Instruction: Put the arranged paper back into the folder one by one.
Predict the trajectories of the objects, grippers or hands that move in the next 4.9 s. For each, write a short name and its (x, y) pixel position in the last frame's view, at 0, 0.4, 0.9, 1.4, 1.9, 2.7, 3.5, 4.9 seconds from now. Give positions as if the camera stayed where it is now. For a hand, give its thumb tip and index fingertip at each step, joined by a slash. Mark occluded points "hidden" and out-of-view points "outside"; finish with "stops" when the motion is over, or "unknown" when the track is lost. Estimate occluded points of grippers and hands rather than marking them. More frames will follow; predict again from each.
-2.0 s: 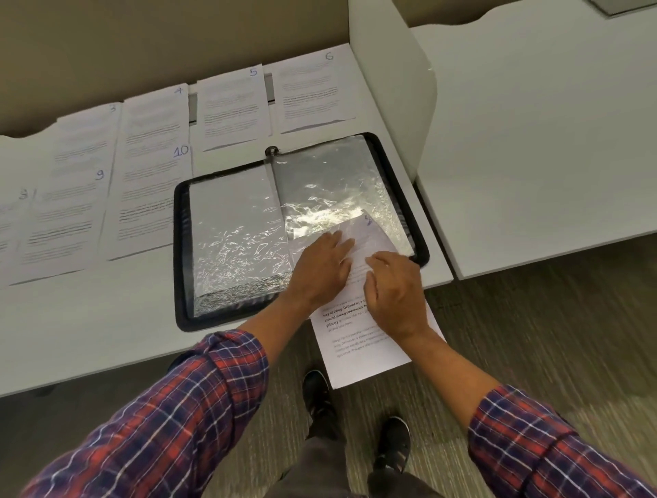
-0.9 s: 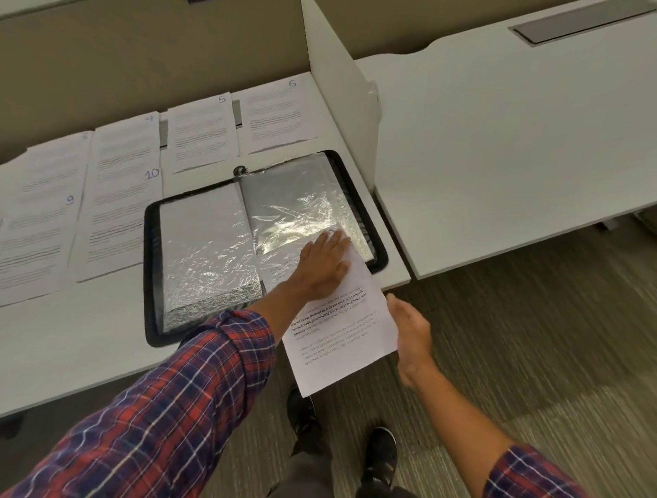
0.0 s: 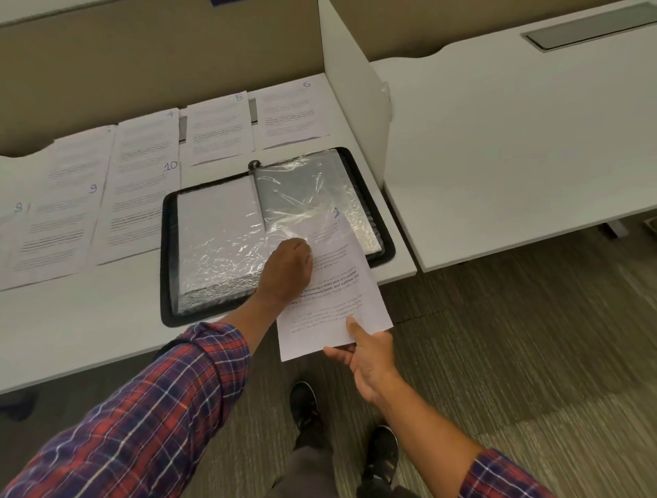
printed sheet numbered 2: (326, 287) (317, 257) (328, 272) (328, 276) (318, 251) (312, 209) (308, 208) (228, 234)
clear plastic folder sleeve: (313, 205) (316, 200) (315, 207) (315, 210) (316, 211) (319, 212) (316, 212) (229, 244)
left hand: (307, 253)/(305, 260) (313, 252)/(308, 261) (342, 233)/(343, 225) (354, 241)/(354, 218) (351, 240)/(348, 212) (315, 247)/(315, 253) (316, 251)/(317, 246) (178, 254)/(172, 260)
right hand: (347, 320)/(351, 311) (335, 284)/(341, 275) (338, 309)/(343, 299) (359, 300)/(360, 293) (345, 273)/(350, 267) (324, 252)/(318, 255) (361, 222)/(366, 235) (238, 265)/(251, 240)

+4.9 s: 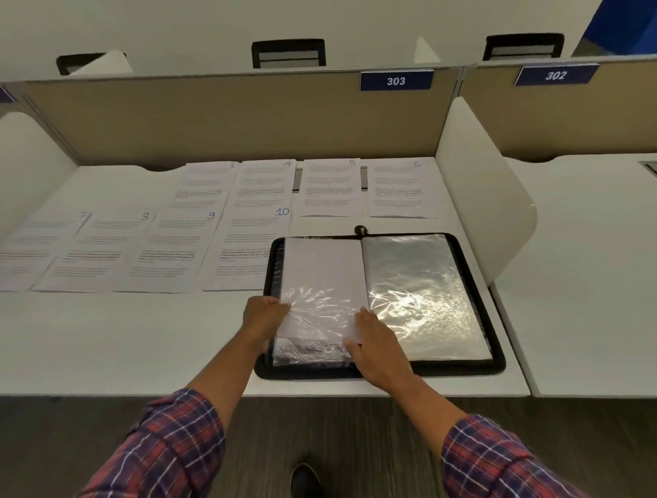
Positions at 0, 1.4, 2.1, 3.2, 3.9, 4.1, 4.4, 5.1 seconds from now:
printed sheet numbered 2: (322, 290) (349, 290) stops
printed sheet numbered 3: (203, 186) (203, 186) (203, 186) (203, 186) (179, 143) (168, 135) (164, 148) (236, 204)
clear plastic folder sleeve: (320, 300) (350, 292) stops
left hand: (290, 307)/(285, 313) (251, 282)/(236, 261) (189, 219)/(183, 203) (176, 179)/(172, 182) (145, 141)/(149, 141) (135, 138)/(136, 135) (132, 152)/(131, 146) (201, 211)/(200, 203)
right hand: (347, 336)/(359, 311) (265, 275)/(279, 252) (193, 220)/(216, 207) (167, 210)/(195, 200) (168, 207)/(193, 190) (166, 189)/(194, 178) (186, 178)/(221, 189) (249, 225)/(259, 220)

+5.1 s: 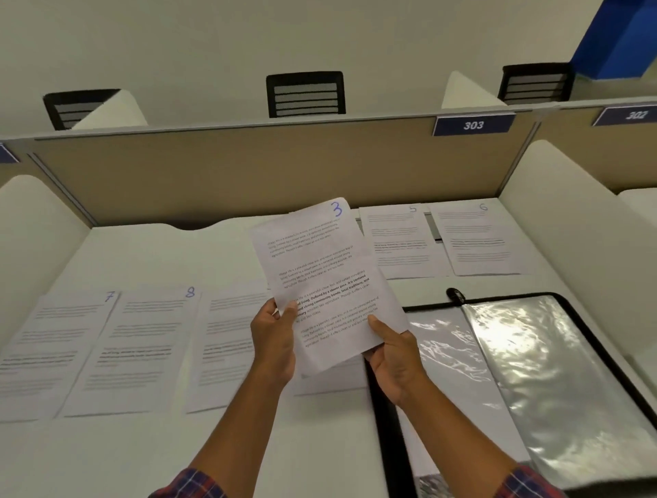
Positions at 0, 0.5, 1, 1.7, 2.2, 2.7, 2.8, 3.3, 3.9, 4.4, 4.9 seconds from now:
printed sheet numbered 3: (328, 284) (405, 341) (513, 430) (652, 486) outside outside outside outside outside outside outside
clear plastic folder sleeve: (554, 385) (554, 385) (554, 385) (554, 385) (526, 351) (529, 352) (529, 356) (529, 360) (534, 365) (537, 363) (525, 358)
left hand: (300, 305)/(297, 294) (385, 363)/(381, 347) (490, 460)/(485, 441) (569, 447)/(578, 443) (638, 495)/(619, 457) (602, 461)/(601, 461) (603, 461)/(601, 460) (596, 456)/(593, 453) (613, 462)/(609, 461) (627, 473)/(620, 469) (609, 475)/(584, 451)
right hand: (370, 323)/(372, 310) (467, 391)/(463, 377) outside outside outside outside outside outside outside outside outside

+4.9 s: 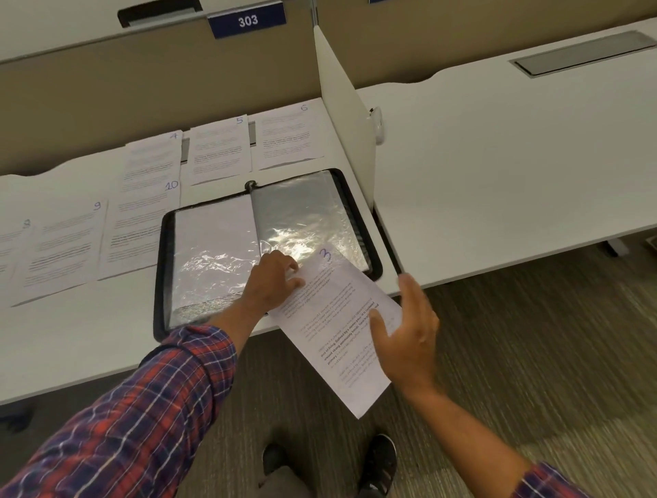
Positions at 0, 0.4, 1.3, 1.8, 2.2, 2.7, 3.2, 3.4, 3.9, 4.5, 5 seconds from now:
printed sheet numbered 3: (339, 327) (344, 327) (312, 317) (314, 310) (311, 307) (316, 310) (317, 312) (316, 312) (313, 295) (304, 254) (292, 225)
clear plastic folder sleeve: (308, 226) (304, 225) (290, 220) (290, 219) (292, 221) (296, 222) (298, 224) (300, 226) (301, 229) (303, 230) (297, 228)
left hand: (305, 282)/(296, 271) (303, 279)/(295, 271) (272, 279)/(271, 279) (281, 282)/(282, 280) (289, 275)/(291, 274) (304, 275)/(305, 279) (309, 273)/(309, 278) (309, 274)/(308, 281) (307, 272)/(305, 281) (306, 272)/(304, 274) (300, 270)/(301, 274)
right hand: (373, 311)/(398, 278) (308, 311)/(306, 290) (270, 296)/(279, 264) (289, 285)/(301, 257) (293, 283)/(312, 257) (357, 295)/(377, 293) (359, 342)/(359, 337) (344, 351)/(350, 338) (330, 329)/(339, 315) (318, 297)/(324, 287) (309, 274)/(305, 276)

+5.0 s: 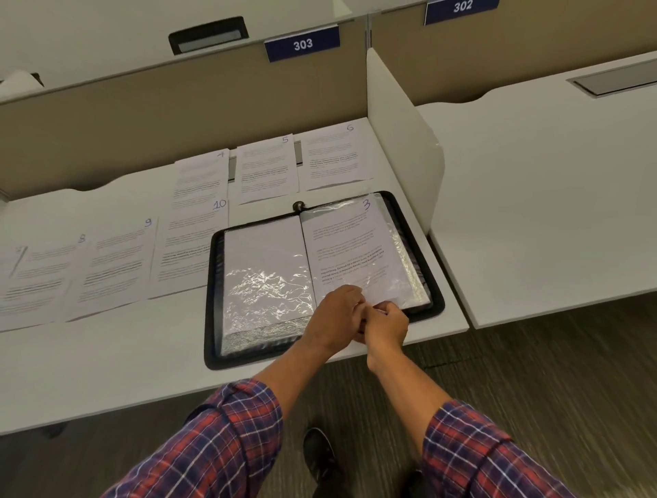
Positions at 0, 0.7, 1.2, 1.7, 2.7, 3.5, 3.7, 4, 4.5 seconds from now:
printed sheet numbered 3: (355, 255) (355, 255) (335, 236) (287, 253) (274, 278) (289, 262) stops
clear plastic folder sleeve: (361, 259) (360, 258) (337, 251) (288, 262) (270, 284) (278, 265) stops
left hand: (360, 302)/(361, 305) (358, 304)/(359, 304) (345, 248)/(343, 264) (257, 263)/(250, 272) (252, 312)/(246, 285) (216, 259)/(197, 240) (193, 233)/(179, 219) (174, 203)/(157, 190) (168, 181)/(157, 185)
right hand: (369, 306)/(365, 309) (410, 274)/(415, 287) (357, 276)/(356, 273) (325, 283)/(329, 274) (291, 301)/(303, 273) (228, 260)/(246, 239) (205, 236)/(226, 218) (182, 211)/(204, 194) (177, 208)/(201, 194)

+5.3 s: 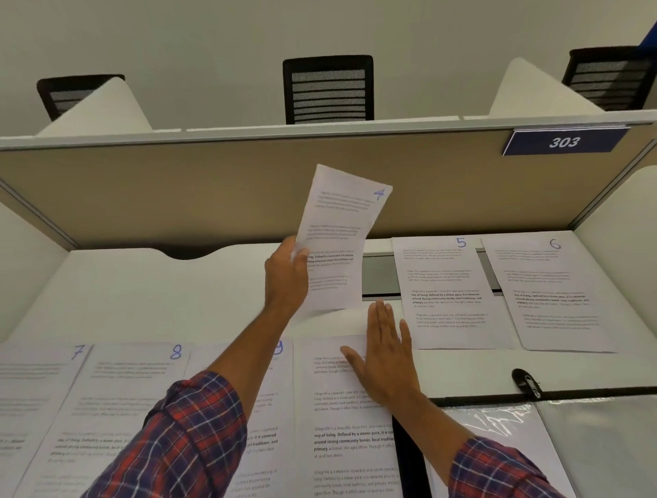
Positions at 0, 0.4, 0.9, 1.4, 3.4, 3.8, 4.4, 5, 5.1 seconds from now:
printed sheet numbered 4: (337, 239) (335, 242) (433, 321) (581, 463) outside outside outside outside outside
left hand: (303, 247)/(305, 243) (302, 257)/(302, 249) (408, 351)/(406, 338) outside/(561, 483) unknown
right hand: (345, 344)/(376, 306) (386, 332)/(417, 315) (512, 422)/(502, 396) outside outside outside outside outside outside

